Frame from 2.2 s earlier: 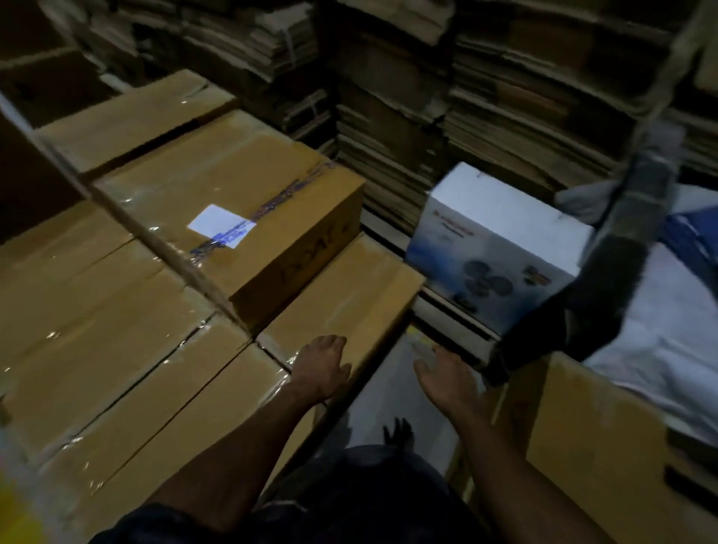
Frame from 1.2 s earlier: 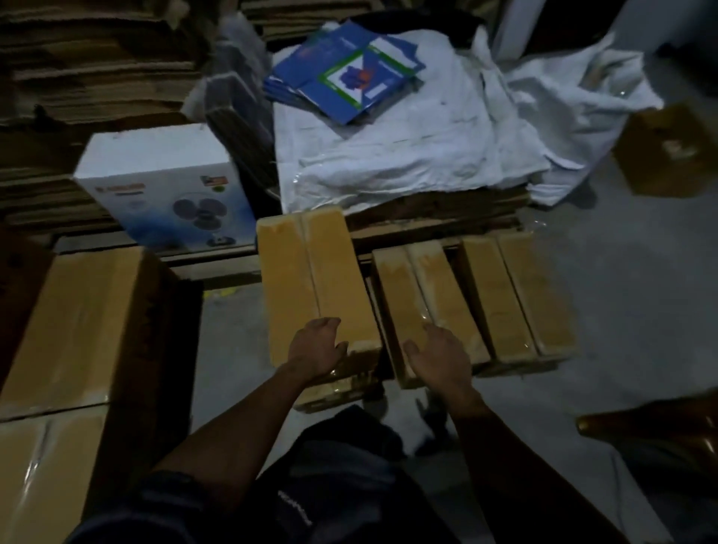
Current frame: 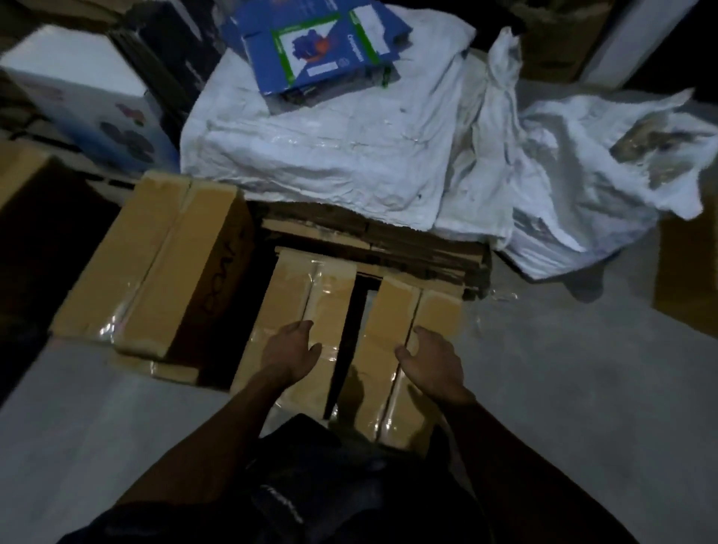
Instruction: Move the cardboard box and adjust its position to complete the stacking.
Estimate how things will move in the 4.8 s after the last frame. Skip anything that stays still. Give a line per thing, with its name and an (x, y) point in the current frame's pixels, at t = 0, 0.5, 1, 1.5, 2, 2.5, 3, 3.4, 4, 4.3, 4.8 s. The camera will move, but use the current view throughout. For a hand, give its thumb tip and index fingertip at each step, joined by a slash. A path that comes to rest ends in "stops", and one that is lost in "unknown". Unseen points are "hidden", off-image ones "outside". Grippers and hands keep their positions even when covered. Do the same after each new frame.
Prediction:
taped cardboard box marked 21: (402, 361) (402, 361) (402, 361) (402, 361) (401, 359) (415, 383) (395, 436) outside outside outside outside
left hand: (318, 342)/(307, 320) (353, 392)/(326, 375) (372, 377)/(351, 378) (416, 380)/(423, 377) (417, 382)/(413, 373) (437, 416)/(433, 401) (390, 497)/(377, 524) outside outside outside outside
right hand: (396, 341)/(415, 325) (412, 344)/(415, 315) (388, 323)/(377, 298) (386, 334)/(362, 316) (379, 346)/(361, 334) (389, 370)/(369, 354) (362, 398)/(350, 367) (237, 484)/(224, 418) outside outside outside

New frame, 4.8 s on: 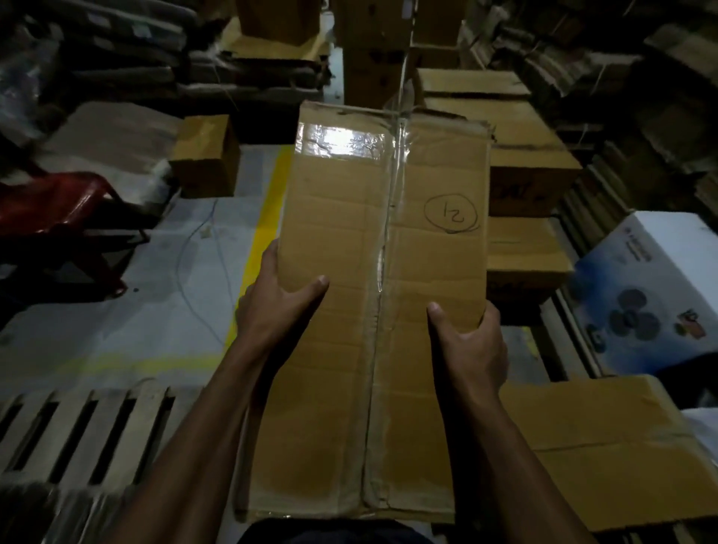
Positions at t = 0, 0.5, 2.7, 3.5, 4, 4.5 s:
taped cardboard box marked 21: (379, 308) (423, 218) (524, 203) (521, 205) (519, 199) (515, 212)
left hand: (327, 276)/(279, 237) (395, 166)/(378, 143) (544, 167)/(531, 163) (502, 178)/(493, 165) (474, 191)/(455, 190) (471, 177)/(452, 189)
right hand: (435, 301)/(472, 300) (461, 199)/(490, 223) unknown

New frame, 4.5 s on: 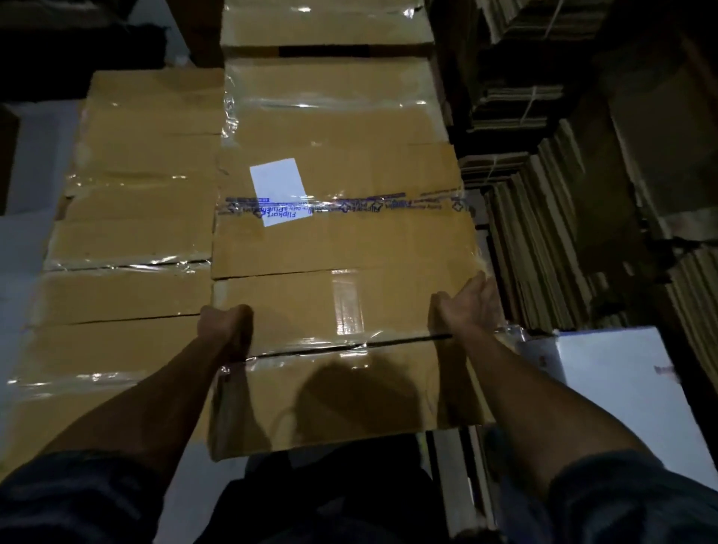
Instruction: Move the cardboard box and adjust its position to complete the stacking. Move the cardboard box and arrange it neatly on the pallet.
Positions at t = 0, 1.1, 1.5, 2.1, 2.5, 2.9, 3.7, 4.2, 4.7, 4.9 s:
taped cardboard box marked 21: (353, 350) (359, 355) (361, 352) (369, 338) (369, 338) (369, 338) hidden hidden hidden hidden
left hand: (253, 310)/(231, 321) (239, 280)/(225, 278) (239, 279)/(218, 279) (236, 398)/(218, 389) (156, 494)/(117, 474) outside outside outside outside outside
right hand: (441, 291)/(484, 274) (469, 257)/(480, 263) (470, 257)/(483, 259) (364, 328)/(370, 310) (233, 437)/(240, 400) outside/(57, 493) outside outside outside outside

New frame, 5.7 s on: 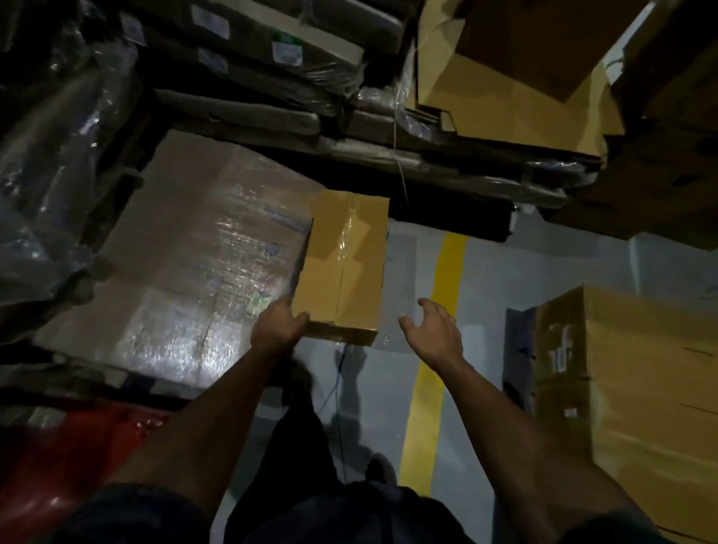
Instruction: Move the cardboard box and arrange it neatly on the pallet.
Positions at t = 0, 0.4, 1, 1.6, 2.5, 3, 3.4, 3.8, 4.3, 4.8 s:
plain cardboard box with clear tape: (342, 264) (342, 264) (342, 266) (344, 268) (422, 237) (577, 228) (659, 250) (708, 256) outside outside
left hand: (307, 312)/(292, 302) (304, 234)/(295, 249) (317, 243)/(305, 246) (326, 250)/(314, 250) (400, 173)/(377, 167) (584, 156)/(546, 140) (692, 173)/(676, 136) outside outside outside
right hand: (402, 313)/(421, 297) (377, 260)/(404, 256) (369, 254)/(390, 256) (364, 259)/(385, 260) (467, 219)/(494, 237) (653, 238)/(677, 257) outside outside outside outside

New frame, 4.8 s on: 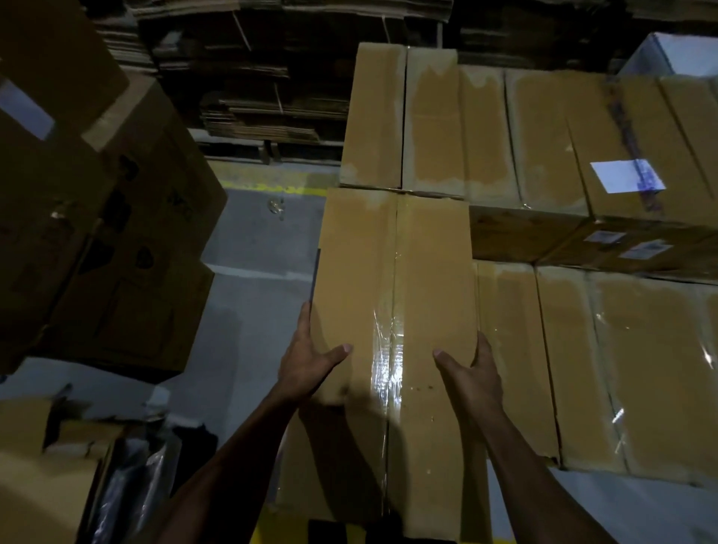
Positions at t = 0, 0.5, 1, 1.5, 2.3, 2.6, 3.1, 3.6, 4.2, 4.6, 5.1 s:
plain cardboard box with clear tape: (390, 357) (392, 344) (389, 343) (391, 327) (397, 308) (398, 306) (398, 304) (397, 305) (392, 322) stops
left hand: (356, 344)/(309, 298) (366, 328)/(325, 287) (367, 327)/(332, 288) (352, 369)/(320, 332) (325, 467)/(320, 409) (327, 463)/(321, 406) (327, 461)/(320, 405) (326, 457)/(321, 403) outside/(307, 496) outside outside
right hand: (437, 349)/(479, 330) (439, 333)/(475, 316) (436, 336)/(470, 318) (437, 388)/(474, 359) (446, 490)/(464, 439) (448, 481)/(464, 436) (448, 479)/(462, 434) (449, 480)/(465, 434) outside outside outside

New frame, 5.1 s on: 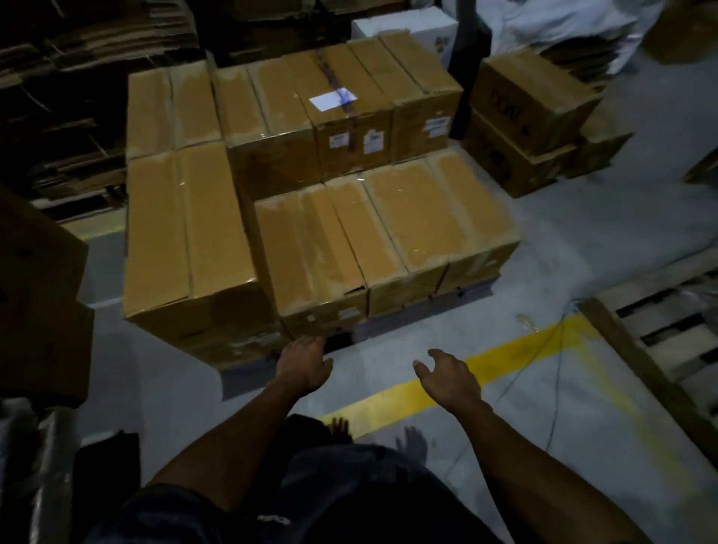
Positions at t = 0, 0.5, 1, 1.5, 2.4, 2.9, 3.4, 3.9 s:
left hand: (332, 356)/(321, 348) (469, 282)/(457, 273) (569, 194)/(554, 192) (628, 143)/(608, 136) (605, 54)/(588, 53) (562, 45)/(544, 57) (519, 80)/(502, 93) (534, 76)/(516, 90)
right hand: (415, 359)/(431, 348) (528, 294)/(541, 289) (619, 211)/(632, 212) (687, 142)/(690, 143) (644, 38)/(639, 45) (600, 27)/(590, 35) (554, 67)/(551, 74) (554, 77)/(555, 75)

